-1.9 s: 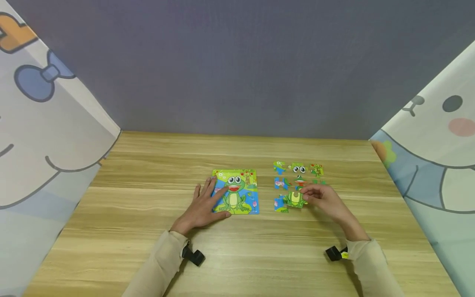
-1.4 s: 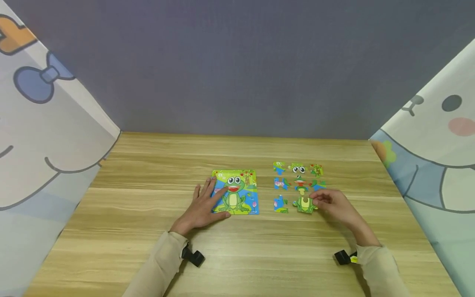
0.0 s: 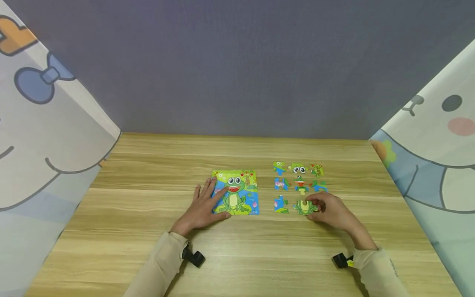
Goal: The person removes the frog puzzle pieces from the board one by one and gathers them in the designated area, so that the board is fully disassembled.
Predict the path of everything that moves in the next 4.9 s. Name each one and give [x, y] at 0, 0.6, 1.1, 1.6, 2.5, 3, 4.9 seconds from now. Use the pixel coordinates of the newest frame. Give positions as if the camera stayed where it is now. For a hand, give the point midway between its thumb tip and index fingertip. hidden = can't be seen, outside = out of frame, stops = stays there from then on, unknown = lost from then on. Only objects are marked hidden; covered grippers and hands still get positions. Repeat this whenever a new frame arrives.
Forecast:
right hand: [309, 212] [309, 212] [311, 205] [286, 193] [247, 201] [245, 205] [248, 209]

